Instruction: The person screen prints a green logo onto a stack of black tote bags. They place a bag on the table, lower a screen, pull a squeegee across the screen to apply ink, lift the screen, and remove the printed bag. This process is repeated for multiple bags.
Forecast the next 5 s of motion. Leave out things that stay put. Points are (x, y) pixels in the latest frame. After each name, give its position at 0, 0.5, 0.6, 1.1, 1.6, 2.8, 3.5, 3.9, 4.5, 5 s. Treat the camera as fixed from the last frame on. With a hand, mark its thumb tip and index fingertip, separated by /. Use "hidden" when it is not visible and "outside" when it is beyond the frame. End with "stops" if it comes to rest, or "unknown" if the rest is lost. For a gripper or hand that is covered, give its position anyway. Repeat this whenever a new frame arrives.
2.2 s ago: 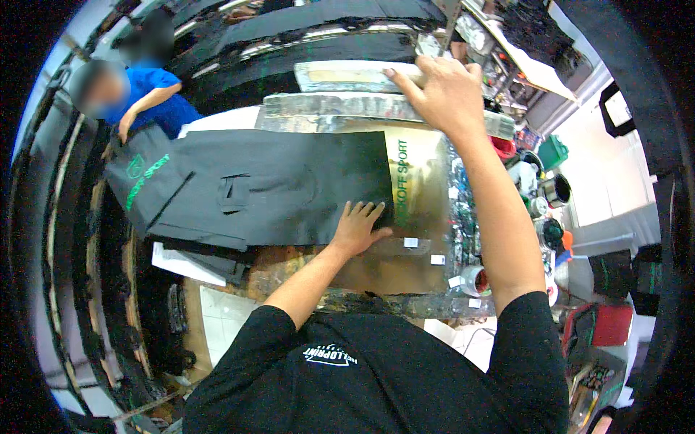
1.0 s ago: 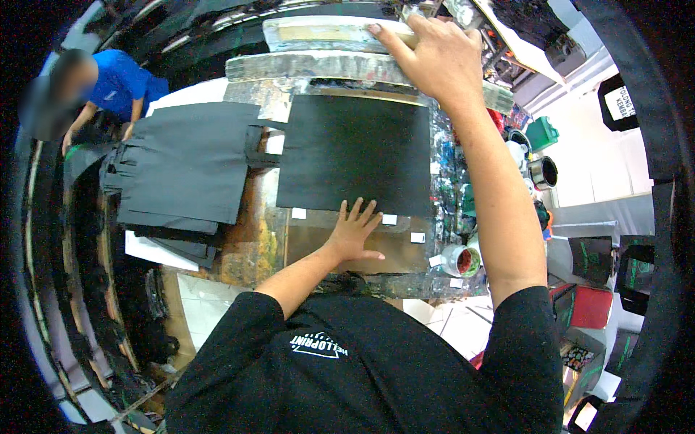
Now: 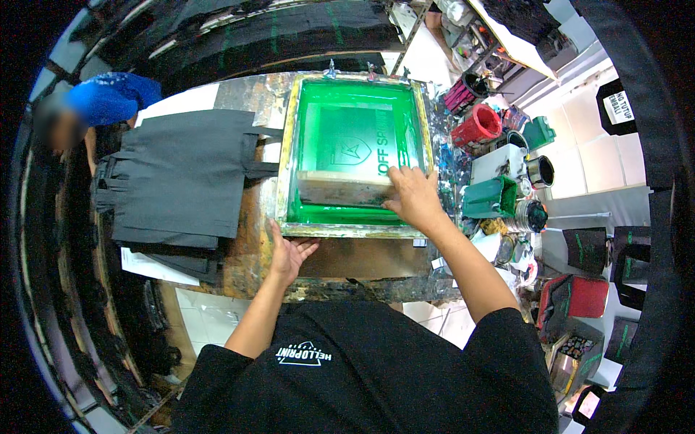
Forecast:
wooden printing screen with green ink: (356, 152) (355, 151) (354, 151) (356, 160) (355, 154) (355, 154) (354, 157) (358, 154) (358, 108) (366, 87)
wooden squeegee: (356, 189) (352, 172) (352, 153) (354, 94) (351, 95) (350, 220) (349, 228) (352, 225) (368, 70) (366, 47)
black tote bag: (362, 213) (362, 213) (362, 213) (362, 213) (362, 213) (362, 213) (362, 213) (362, 213) (362, 213) (354, 160)
left hand: (268, 220)/(299, 219) (266, 219)/(298, 220) (267, 221)/(297, 222) (272, 227)/(301, 233) (327, 132)/(307, 122) (335, 227)/(315, 218) (293, 246)/(278, 215) (292, 245)/(271, 214) (262, 129)/(223, 109) (293, 209)/(270, 197)
right hand: (388, 205)/(391, 176) (381, 185)/(380, 161) (380, 167)/(379, 142) (374, 107)/(372, 82) (377, 105)/(374, 84) (380, 222)/(375, 213) (378, 241)/(371, 226) (382, 235)/(376, 218) (388, 69)/(414, 56) (392, 36)/(421, 36)

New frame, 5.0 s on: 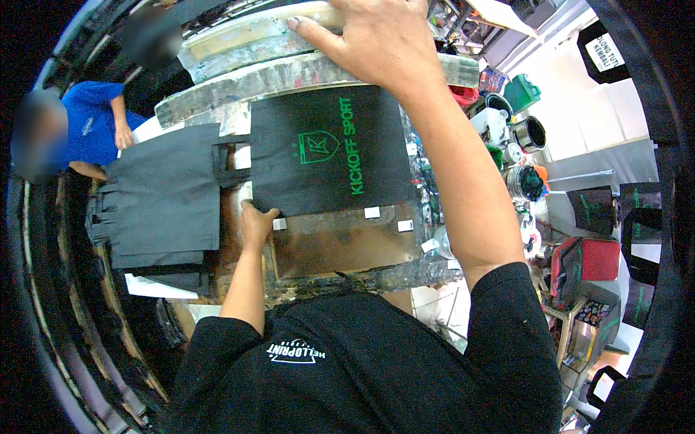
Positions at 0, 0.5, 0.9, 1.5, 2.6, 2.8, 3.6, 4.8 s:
wooden printing screen with green ink: (315, 76) (313, 72) (293, 80) (294, 80) (311, 83) (316, 83) (317, 78) (321, 79)
black tote bag: (329, 151) (299, 153) (176, 193) (120, 156) (120, 156) hidden hidden hidden
black tote bag: (163, 191) (163, 191) (163, 191) (161, 223) (272, 169) (281, 165) (326, 153) (327, 152)
left hand: (274, 210)/(251, 203) (205, 155)/(204, 151) (108, 216)/(107, 214) (209, 246)/(195, 237) (346, 235)/(332, 199) (341, 253)/(327, 208) (387, 242)/(374, 197) (329, 227)/(318, 217)
right hand: (302, 19)/(344, 9) (295, 29)/(336, 7) (318, 26)/outside (315, 29)/(350, 7) (301, 40)/(345, 18) (298, 38)/(344, 15) (297, 28)/(348, 15) (301, 38)/(344, 14)

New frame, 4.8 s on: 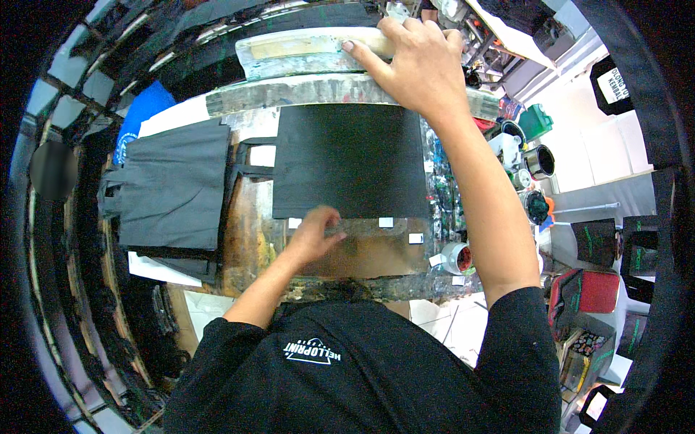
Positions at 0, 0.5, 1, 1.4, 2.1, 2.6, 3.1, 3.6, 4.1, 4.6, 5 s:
wooden printing screen with green ink: (353, 91) (347, 134) (350, 152) (348, 154) (348, 157) (348, 157) (348, 157) (348, 157) (348, 157) (349, 155) (349, 131)
wooden squeegee: (331, 53) (341, 167) (347, 208) (343, 144) (340, 95) (344, 99) (343, 137) (344, 214) (342, 227) (340, 223) (341, 158)
left hand: (344, 232)/(334, 222) (223, 212)/(276, 201) (265, 225)/(289, 235) (264, 230)/(295, 232) (303, 201)/(299, 223) (329, 105)/(307, 99) (324, 146)/(303, 139) (320, 224)/(303, 213) (295, 245)/(273, 216) (286, 247)/(269, 221) (260, 190)/(240, 166)
right hand: (348, 51)/(387, 34) (371, 179)/(377, 145) (376, 220)/(374, 193) (372, 155)/(366, 131) (368, 103)/(364, 82) (373, 107)/(376, 97) (376, 145)/(374, 132) (382, 218)/(378, 207) (378, 239)/(374, 220) (380, 233)/(372, 214) (376, 164)/(379, 135)

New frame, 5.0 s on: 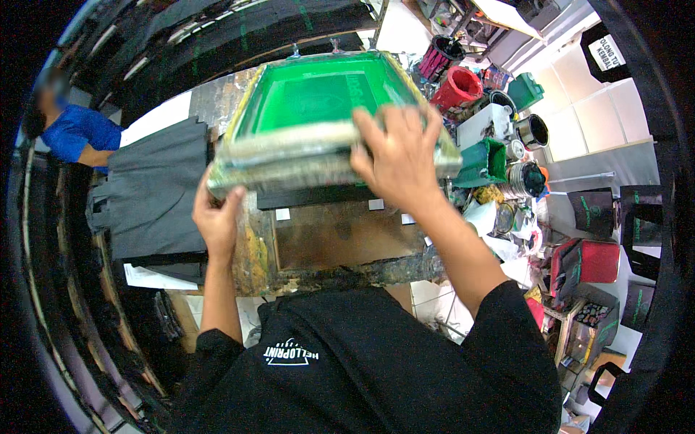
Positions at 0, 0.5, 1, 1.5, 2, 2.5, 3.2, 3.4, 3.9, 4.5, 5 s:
wooden printing screen with green ink: (329, 114) (322, 72) (316, 68) (320, 69) (313, 73) (316, 68) (308, 67) (305, 67) (320, 68) (325, 79) (325, 78)
wooden squeegee: (320, 144) (295, 32) (294, 32) (288, 27) (293, 25) (290, 26) (290, 25) (289, 28) (289, 32) (289, 35) (295, 33)
black tote bag: (326, 196) (334, 144) (335, 143) (202, 159) (56, 106) (56, 106) (56, 106) (56, 106) hidden hidden hidden
black tote bag: (155, 190) (155, 190) (155, 190) (155, 190) (155, 190) (155, 190) (155, 194) (154, 193) (190, 173) (309, 161) (328, 151)
left hand: (240, 186)/(218, 164) (277, 198)/(246, 192) (268, 186)/(251, 177) (130, 179)/(123, 173) (145, 215)/(133, 217) (189, 237)/(173, 230) (198, 249)/(180, 231) (185, 244)/(178, 231) (227, 206)/(231, 185) (359, 211)/(336, 176) (368, 187)/(344, 153)
right hand: (359, 147)/(359, 115) (332, 20)/(367, 10) (325, 20)/(359, 4) (328, 24)/outside (348, 21)/outside (340, 24)/(367, 2) (338, 25)/(369, 4) (334, 27)/(364, 5) (329, 29)/(364, 9) (325, 32)/(362, 12) (319, 31)/(359, 10)

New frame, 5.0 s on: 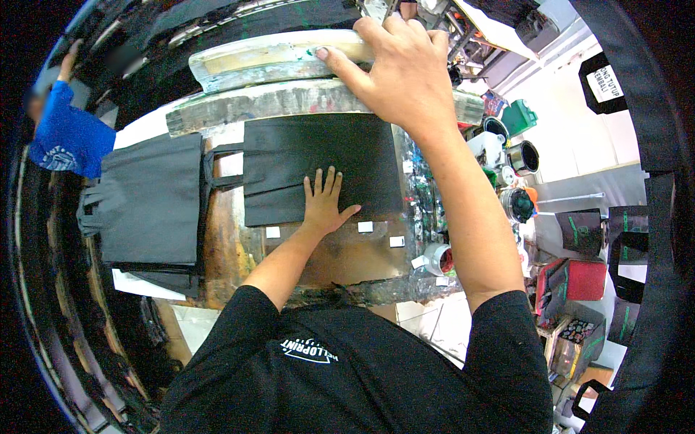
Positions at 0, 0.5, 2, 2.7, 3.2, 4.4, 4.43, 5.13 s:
left hand: (358, 208)/(337, 172) (363, 218)/(343, 179) (339, 200)/(324, 172) (357, 200)/(351, 173) (360, 204)/(342, 162) (358, 202)/(358, 165) (358, 203)/(357, 164) (323, 196)/(317, 177)

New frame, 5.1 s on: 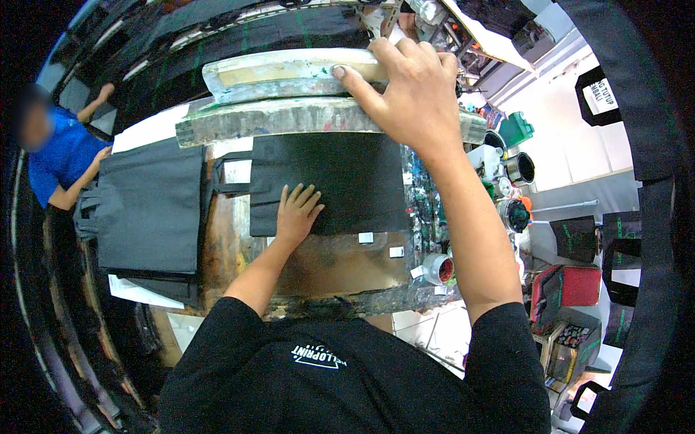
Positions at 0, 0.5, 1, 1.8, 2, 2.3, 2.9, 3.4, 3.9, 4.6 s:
wooden printing screen with green ink: (331, 116) (333, 119) (329, 115) (334, 111) (329, 113) (329, 115) (328, 148) (326, 168) stops
wooden squeegee: (309, 74) (311, 76) (311, 72) (310, 70) (309, 72) (308, 73) (321, 151) (328, 201) (327, 220) (322, 104)
left hand: (324, 207)/(318, 188) (332, 215)/(318, 183) (356, 255)/(347, 221) (329, 201)/(324, 191) (329, 205)/(321, 188) (330, 204)/(306, 178) (181, 209)/(242, 182) (243, 245)/(273, 248) (245, 244)/(267, 249) (248, 249)/(278, 258)
right hand: (342, 77)/(378, 62) (343, 77)/(380, 55) (344, 74)/(379, 49) (345, 72)/(380, 51) (346, 74)/(382, 59) (345, 75)/(381, 55) (351, 156)/(356, 117) (350, 215)/(349, 191) (347, 230)/(345, 210) (338, 114)/(337, 91)

